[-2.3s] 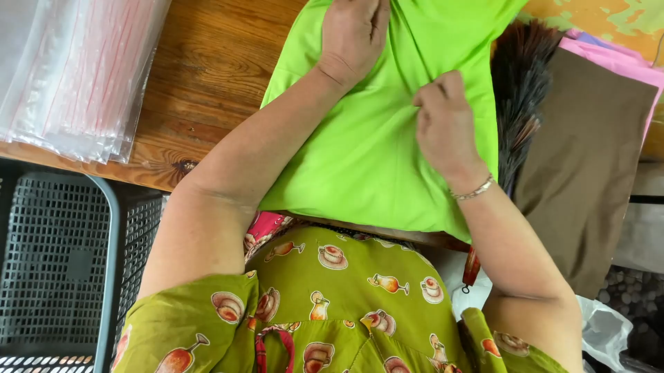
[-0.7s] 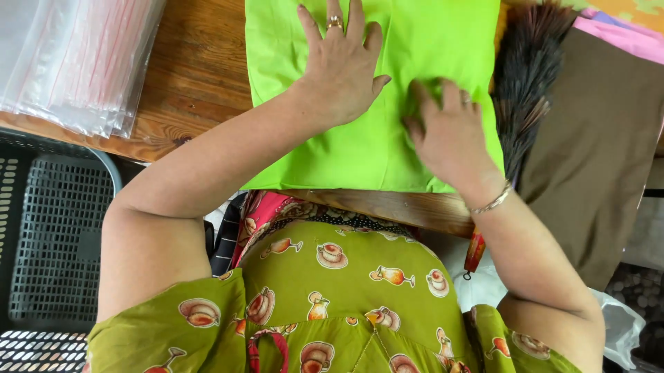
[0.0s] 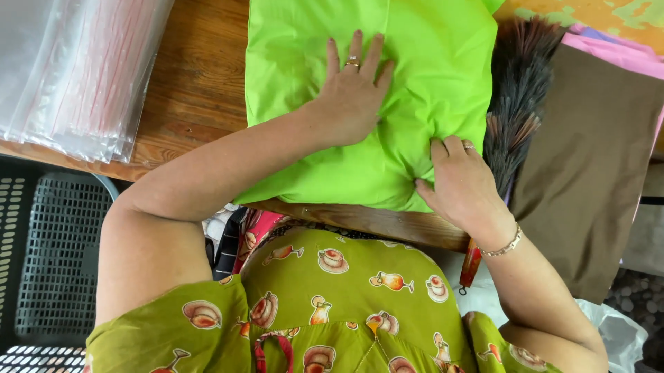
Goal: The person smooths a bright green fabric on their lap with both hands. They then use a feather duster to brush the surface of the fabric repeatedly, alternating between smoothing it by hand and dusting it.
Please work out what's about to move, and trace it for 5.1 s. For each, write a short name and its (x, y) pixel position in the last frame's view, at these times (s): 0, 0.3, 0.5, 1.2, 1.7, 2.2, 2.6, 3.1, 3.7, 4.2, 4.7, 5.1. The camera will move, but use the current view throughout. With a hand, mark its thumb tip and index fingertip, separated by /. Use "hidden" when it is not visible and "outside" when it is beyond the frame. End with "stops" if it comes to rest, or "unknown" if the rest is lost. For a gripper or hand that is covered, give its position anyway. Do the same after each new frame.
bright green cushion: (368, 88) (368, 89) (356, 98) (350, 101) (351, 97) (349, 97) (356, 104) (356, 107) (356, 99) (356, 99) (335, 116) (326, 115)
left hand: (361, 112)/(392, 61) (411, 138)/(411, 89) (422, 192)/(416, 140) (407, 178)/(399, 171) (410, 175)/(400, 150) (418, 175)/(402, 165) (404, 189)/(402, 186) (405, 191)/(407, 180) (405, 194)/(410, 166) (413, 197)/(415, 163) (423, 211)/(411, 188) (405, 188)/(405, 176)
right hand: (419, 184)/(435, 146) (440, 154)/(462, 165) (442, 159)/(436, 162) (421, 180)/(425, 137) (437, 152)/(455, 131) (443, 174)/(439, 173) (438, 190)/(442, 198) (453, 160)/(454, 161) (500, 124)/(512, 141) (435, 183)/(427, 175) (445, 102)/(482, 64) (426, 139)/(404, 124)

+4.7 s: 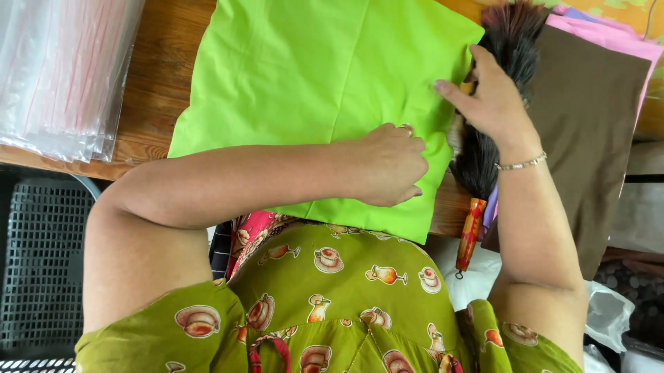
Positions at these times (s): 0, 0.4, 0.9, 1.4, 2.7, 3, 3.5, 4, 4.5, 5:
bright green cushion: (327, 104) (317, 103) (324, 103) (327, 107) (347, 79) (358, 75) (362, 74) (348, 79) (345, 77) (352, 79)
left hand: (419, 197)/(405, 175) (399, 176)/(399, 163) (390, 52)/(382, 41) (391, 68)/(387, 25) (392, 185)/(391, 160) (394, 146)/(399, 142) (392, 157)/(408, 143) (366, 176)/(377, 157) (400, 166)/(408, 147) (410, 180)/(413, 161)
right hand: (438, 86)/(472, 46) (420, 123)/(397, 110) (364, 164)/(361, 142) (388, 156)/(402, 153) (434, 150)/(437, 147) (442, 147)/(439, 153) (434, 137)/(432, 123) (457, 120)/(482, 119) (436, 107)/(434, 91) (443, 74)/(439, 81)

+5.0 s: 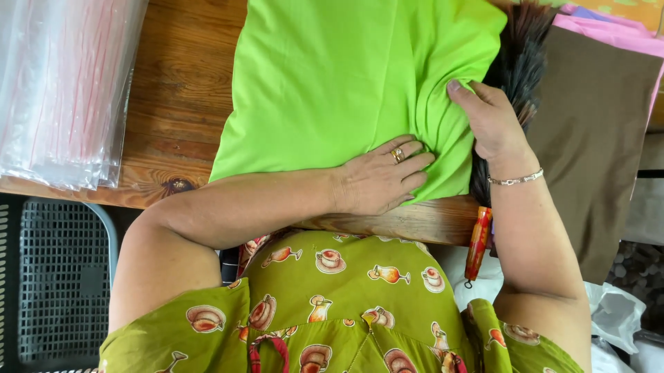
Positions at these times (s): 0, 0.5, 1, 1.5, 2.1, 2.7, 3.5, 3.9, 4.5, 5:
bright green cushion: (355, 93) (358, 96) (364, 121) (365, 107) (360, 107) (360, 107) (364, 107) (362, 108) (363, 106) (334, 109)
left hand: (417, 194)/(420, 175) (418, 167)/(432, 134) (415, 146)/(416, 86) (412, 124)/(396, 62) (365, 46)/outside (365, 45)/outside (381, 58)/(383, 13) (377, 60)/(382, 15) (375, 173)/(371, 135) (353, 123)/(333, 71)
right hand: (448, 84)/(445, 92) (457, 88)/(474, 119) (450, 61)/(470, 58) (432, 65)/(438, 34) (385, 42)/(395, 8) (428, 51)/(486, 9) (372, 111)/(381, 70) (359, 162)/(342, 122) (413, 192)/(409, 154) (407, 165)/(400, 132)

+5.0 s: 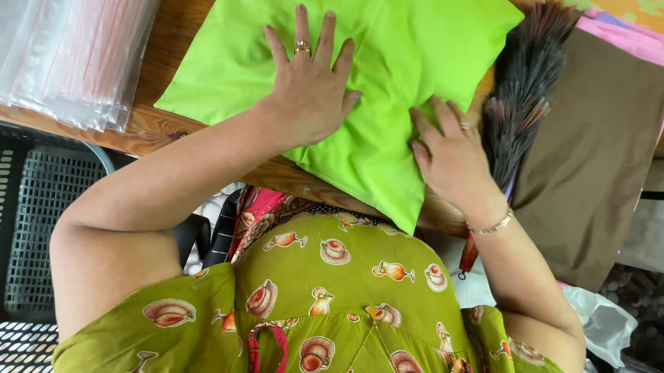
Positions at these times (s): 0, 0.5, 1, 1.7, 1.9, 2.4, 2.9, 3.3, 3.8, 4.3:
bright green cushion: (348, 78) (351, 81) (355, 105) (374, 114) (382, 112) (379, 107) (375, 104) (378, 100) (379, 101) (393, 107)
left hand: (365, 92)/(351, 38) (306, 66)/(352, 34) (380, 140)/(384, 86) (414, 58)/(411, 2) (404, 54)/(406, 5) (395, 46)/(390, 4) (387, 32)/outside (395, 37)/outside (384, 52)/outside (336, 54)/outside
right hand: (413, 143)/(411, 111) (402, 134)/(400, 123) (450, 149)/(451, 156) (443, 67)/(444, 32) (402, 73)/(410, 36) (421, 34)/(424, 11) (425, 30)/outside (387, 103)/(401, 59) (420, 108)/(446, 71) (425, 110)/(454, 76)

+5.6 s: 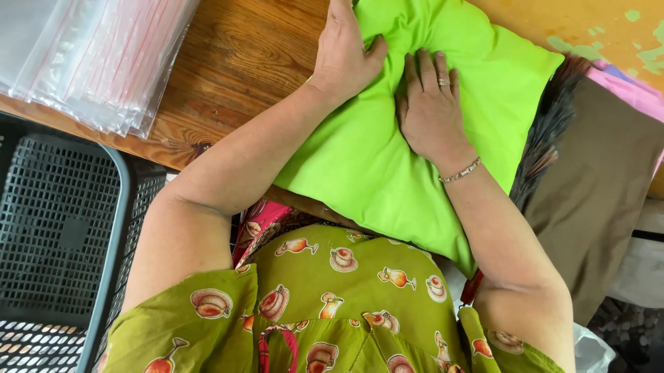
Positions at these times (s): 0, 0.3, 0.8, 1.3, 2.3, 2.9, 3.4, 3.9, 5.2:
feather duster with orange handle: (537, 157) (537, 157) (537, 157) (537, 157) (537, 157) (537, 157) (537, 157) (537, 157) (409, 155)
left hand: (382, 38)/outside (394, 86)/(393, 39) (416, 54)/(370, 32) (374, 55)/(390, 27) (409, 102)/(411, 56) (368, 92)/(388, 56) (436, 107)/(442, 58) (432, 105)/(438, 56) (410, 92)/(418, 61)
right hand: (399, 94)/(409, 55) (404, 130)/(418, 98) (399, 114)/(416, 80) (404, 112)/(414, 79) (418, 89)/(421, 55) (420, 108)/(444, 72) (428, 143)/(444, 102) (523, 186)/(560, 199) (436, 197)/(438, 162)

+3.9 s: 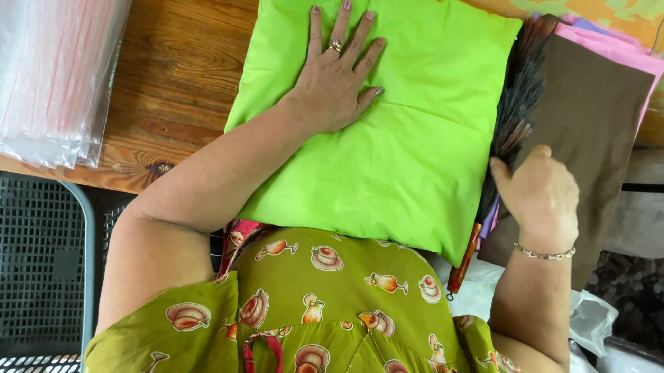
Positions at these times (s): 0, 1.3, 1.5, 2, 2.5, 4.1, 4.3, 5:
bright green cushion: (371, 122) (372, 120) (355, 123) (346, 130) (321, 126) (358, 135) (361, 131) hidden
feather duster with orange handle: (508, 137) (371, 146) (482, 124) (485, 139) (420, 170) (501, 141) (419, 153) (502, 133)
left hand: (385, 91)/(386, 37) (364, 80)/(369, 45) (378, 91)/(373, 39) (396, 155)/(387, 82) (368, 87)/(351, 52) (376, 92)/(352, 34) (374, 90)/(356, 42) unknown
right hand: (495, 160)/(535, 169) (407, 185)/(403, 148) (485, 164)/(496, 128) (486, 178)/(501, 147) (428, 216)/(430, 186) (499, 174)/(510, 147) (439, 188)/(445, 155) (462, 148)/(486, 116)

